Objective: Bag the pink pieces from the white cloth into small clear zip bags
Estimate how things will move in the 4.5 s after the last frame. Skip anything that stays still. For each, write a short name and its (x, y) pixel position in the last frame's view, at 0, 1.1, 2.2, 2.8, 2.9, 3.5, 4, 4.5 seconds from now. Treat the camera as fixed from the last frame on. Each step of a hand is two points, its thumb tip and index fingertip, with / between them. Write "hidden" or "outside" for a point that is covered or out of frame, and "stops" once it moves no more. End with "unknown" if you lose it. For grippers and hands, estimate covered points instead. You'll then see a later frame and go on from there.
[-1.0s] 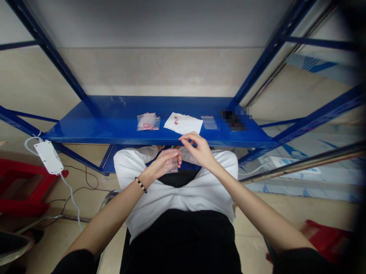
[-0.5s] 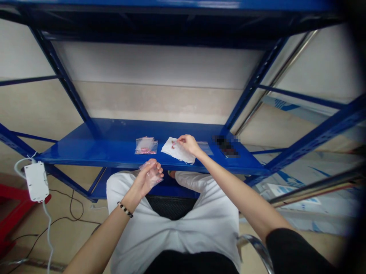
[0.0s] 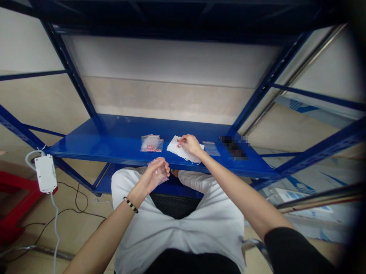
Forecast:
small clear zip bag: (159, 172) (167, 185) (167, 184) (166, 184) (167, 184) (170, 194) (165, 189) (166, 189)
small pink piece: (178, 142) (171, 173) hidden hidden hidden hidden hidden hidden
small pink piece: hidden hidden hidden (179, 145) (179, 145) (172, 179) hidden hidden
left hand: (163, 161)/(164, 163) (179, 182)/(178, 180) (174, 172)/(174, 173) (175, 172)/(174, 173) (175, 173)/(175, 174) (183, 190)/(181, 190) (179, 181)/(177, 181) (179, 180)/(178, 180)
right hand: (182, 142)/(180, 142) (171, 173)/(172, 175) (188, 142)/(185, 142) (181, 147)/(180, 148) (181, 146)/(181, 147) (173, 181)/(173, 183) (190, 145)/(186, 143) (179, 147)/(180, 149)

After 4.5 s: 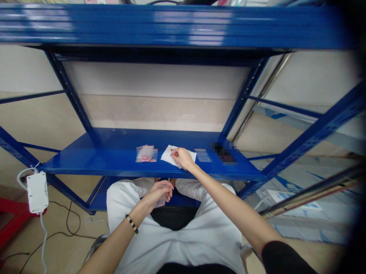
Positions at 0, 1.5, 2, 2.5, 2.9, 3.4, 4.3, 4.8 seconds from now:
small clear zip bag: (161, 198) (170, 211) (174, 203) (182, 191) (178, 186) (177, 181) (171, 181) (172, 184)
small pink piece: (172, 155) (177, 197) hidden hidden hidden hidden hidden hidden
left hand: (173, 188)/(173, 188) (184, 205)/(182, 208) (184, 197)/(186, 202) (185, 198)/(182, 197) (183, 195)/(180, 190) (182, 195)/(179, 188) stops
right hand: (172, 155)/(173, 158) (180, 198)/(176, 199) (180, 190)/(181, 195) (188, 180)/(189, 175) (184, 185)/(183, 187) (183, 184)/(182, 184) (179, 190)/(179, 191) (181, 191)/(180, 190)

